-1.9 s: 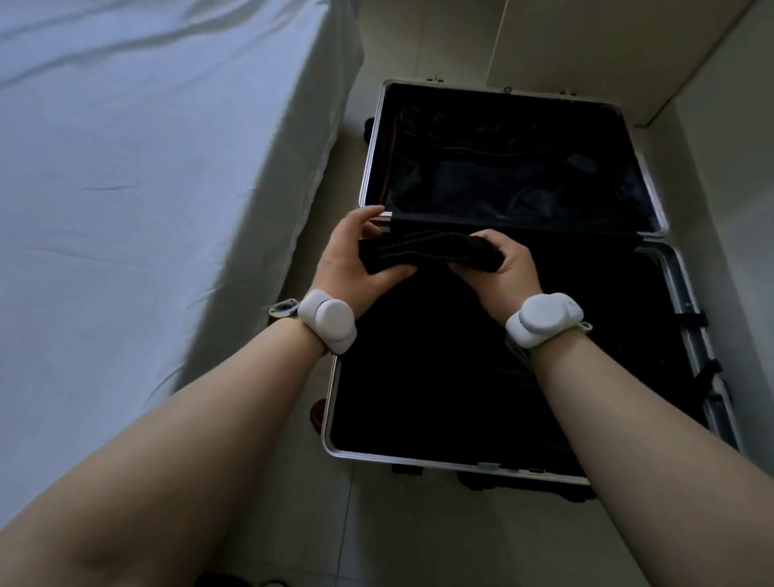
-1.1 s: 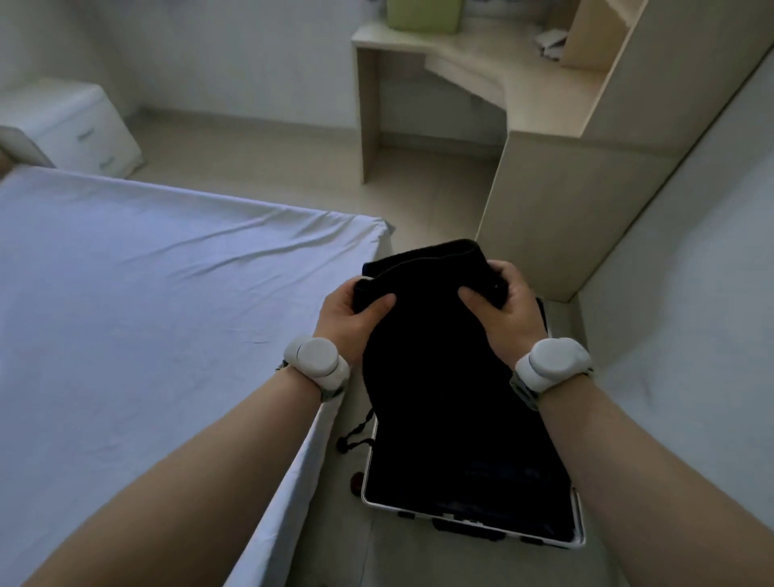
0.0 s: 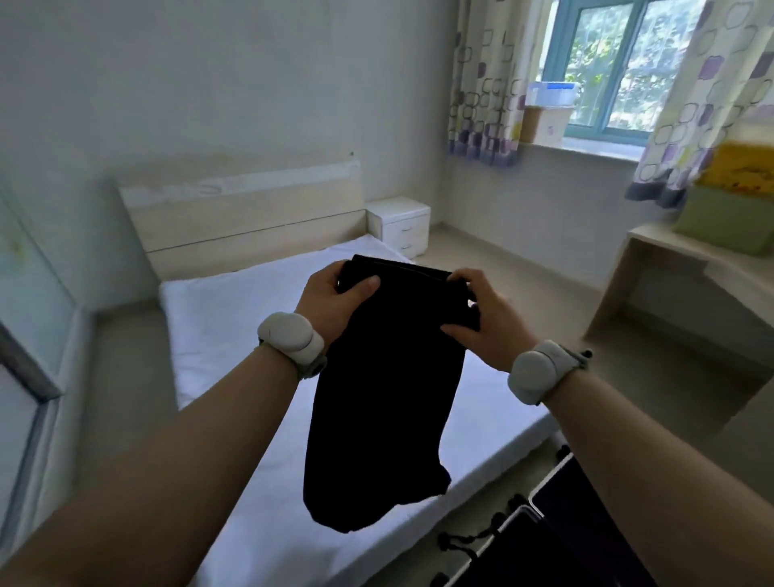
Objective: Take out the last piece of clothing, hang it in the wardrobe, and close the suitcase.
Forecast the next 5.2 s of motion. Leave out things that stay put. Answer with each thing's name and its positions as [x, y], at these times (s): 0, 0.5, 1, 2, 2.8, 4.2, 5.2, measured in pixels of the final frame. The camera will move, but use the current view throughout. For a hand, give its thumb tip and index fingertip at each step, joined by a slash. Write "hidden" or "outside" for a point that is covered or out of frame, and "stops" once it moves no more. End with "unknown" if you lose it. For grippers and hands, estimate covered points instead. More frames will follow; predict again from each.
black trousers: [385, 393] [184, 466] outside outside outside outside outside
left hand: [380, 276]/[378, 272] [101, 303]/[85, 294] outside outside outside outside outside
right hand: [446, 327]/[451, 280] [215, 310]/[232, 271] outside outside outside outside outside

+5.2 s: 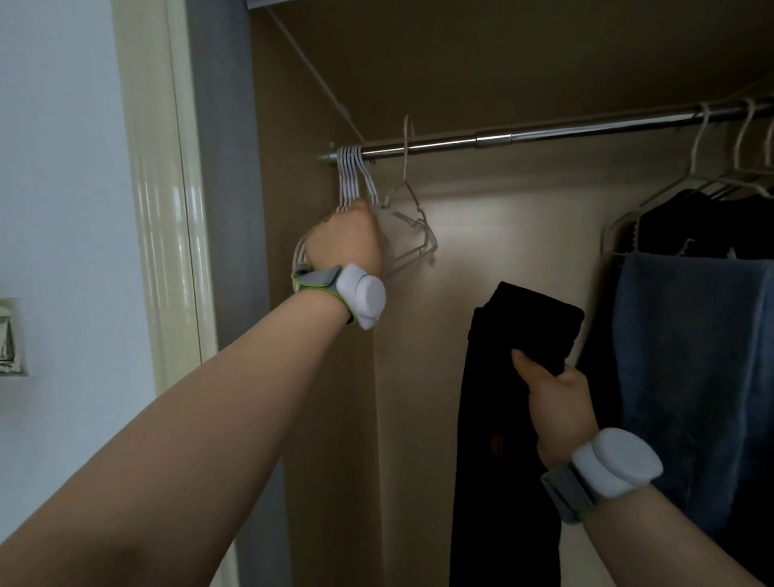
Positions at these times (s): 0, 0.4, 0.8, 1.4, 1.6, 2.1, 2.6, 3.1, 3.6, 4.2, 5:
black trousers: [505, 442] [508, 449] [506, 457] [557, 568] outside outside outside outside outside outside outside
white wire clothes hanger: [402, 224] [398, 230] [406, 208] [524, 352] [552, 404] [587, 463] [577, 464] [549, 447] [562, 469] [568, 502] [636, 521]
left hand: [362, 212]/[354, 213] [354, 196]/[343, 207] [357, 181]/[353, 187] [432, 364]/[438, 367] [475, 436]/[485, 442] [514, 518]/[542, 548] [473, 503]/[497, 533] [423, 465]/[439, 490] [416, 474]/[426, 505] [414, 499]/[378, 488] [504, 520]/[507, 529]
right hand: [507, 348]/[504, 354] [513, 356]/[508, 361] [520, 356]/[514, 355] [612, 402]/[606, 401] [626, 425]/[617, 427] [698, 457]/[660, 436] [533, 504]/[517, 479] [579, 584]/[581, 570] [606, 489]/[640, 478] [624, 487]/[641, 509] [696, 509]/[709, 535]

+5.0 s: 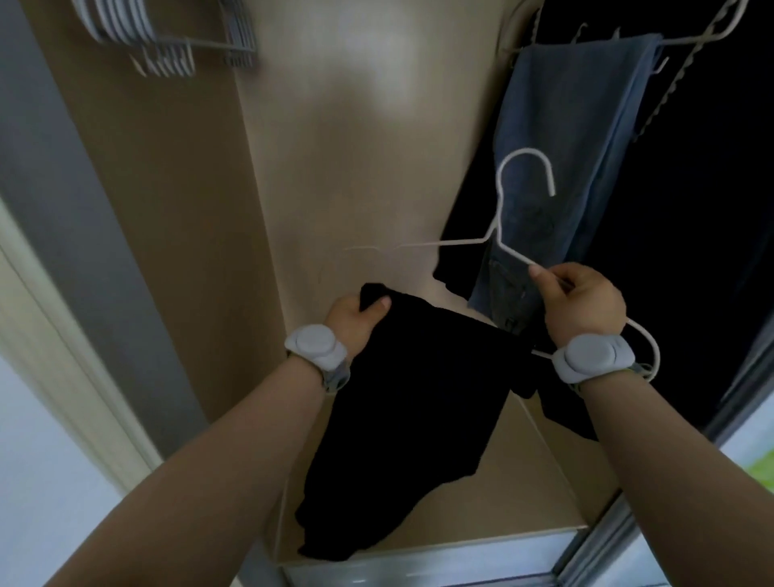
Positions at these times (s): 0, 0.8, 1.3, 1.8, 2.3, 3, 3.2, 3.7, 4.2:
black trousers: [405, 405] [426, 420] [419, 417] [405, 440] [421, 408] [410, 399] [423, 424] [407, 414] [423, 382]
white wire clothes hanger: [490, 284] [457, 318] [447, 275] [408, 293] [394, 300] [390, 295] [400, 290] [421, 290] [416, 296]
left hand: [388, 299]/[391, 307] [447, 274]/[432, 288] [442, 228]/[427, 246] [407, 247]/[392, 265] [388, 258]/[375, 276] [385, 249]/[374, 267] [391, 239]/[381, 260] [413, 253]/[415, 264] [415, 244]/[431, 240]
right hand: [534, 262]/[538, 281] [500, 290]/[509, 294] [467, 382]/[464, 371] [464, 338]/[472, 342] [492, 328]/[486, 315] [462, 309]/[451, 305] [466, 322]/[474, 318] [409, 355]/[409, 339] [430, 388]/[423, 379]

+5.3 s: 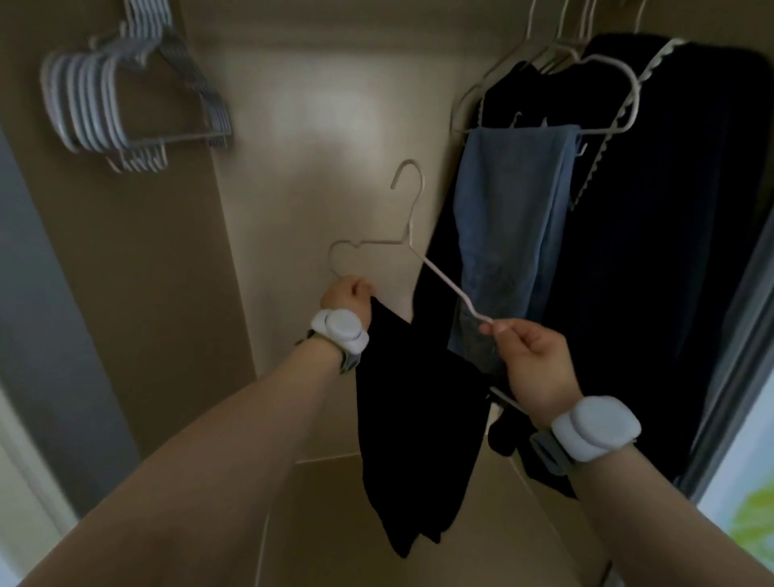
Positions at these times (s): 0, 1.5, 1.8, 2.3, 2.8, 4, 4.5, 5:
black trousers: [417, 418] [472, 223] [474, 236] stops
white wire clothes hanger: [414, 290] [523, 58] [517, 86] [517, 106] stops
pale blue sliding wardrobe door with cartoon sticker: [744, 478] [744, 478] [744, 478] [744, 478] [744, 478] [744, 478] [744, 478] outside
left hand: [362, 281]/[372, 298] [507, 134]/[495, 114] [495, 159]/[487, 141] [509, 206]/[508, 195] [556, 245]/[520, 196] [616, 355]/[645, 334] [612, 360]/[641, 333] [611, 372]/[636, 345]
right hand: [497, 323]/[479, 328] [586, 3]/[588, 21] [565, 45]/[573, 57] [558, 166]/[573, 154] [604, 247]/[670, 204] [693, 369]/[684, 356] [720, 392]/outside [725, 399]/outside

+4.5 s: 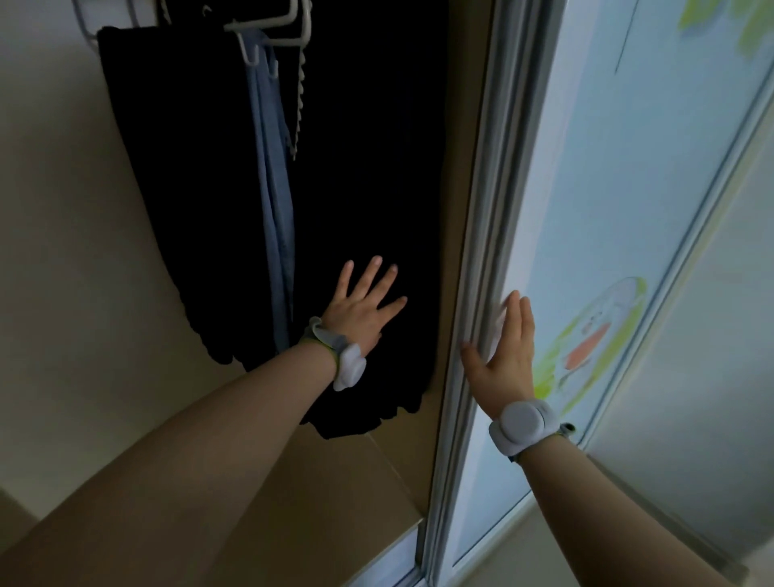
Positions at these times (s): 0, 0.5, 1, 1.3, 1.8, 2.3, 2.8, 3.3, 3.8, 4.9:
pale blue sliding wardrobe door with cartoon sticker: [617, 218] [618, 228] [557, 254] [478, 286] [263, 396] outside outside outside hidden hidden
left hand: [382, 324]/[405, 289] [381, 338]/[402, 303] [366, 342]/[378, 313] [284, 359]/[280, 306] [83, 509]/outside outside unknown
right hand: [467, 341]/[513, 293] [467, 350]/[505, 296] [386, 412]/[429, 336] [318, 457]/[367, 375] outside/[126, 490] outside outside outside outside unknown

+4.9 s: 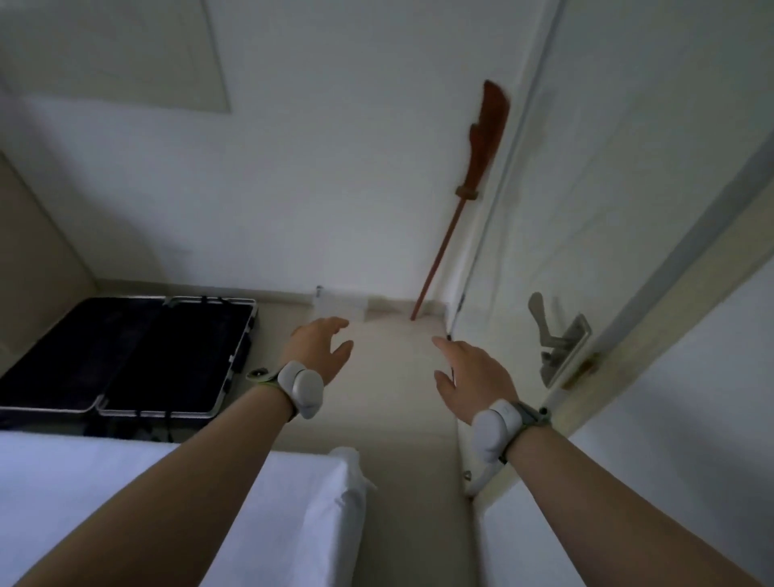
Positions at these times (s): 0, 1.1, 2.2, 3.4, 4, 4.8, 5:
left hand: [352, 341]/[347, 321] [246, 224]/[233, 220] [111, 201]/[90, 202] [117, 291]/[104, 292] [140, 319]/[130, 321] [142, 322]/[137, 327] [142, 322]/[139, 327]
right hand: [435, 366]/[436, 330] [307, 202]/[296, 189] [147, 179]/[130, 176] [139, 272]/[130, 272] [148, 302]/[142, 298] [141, 301]/[141, 301] [140, 301]/[141, 301]

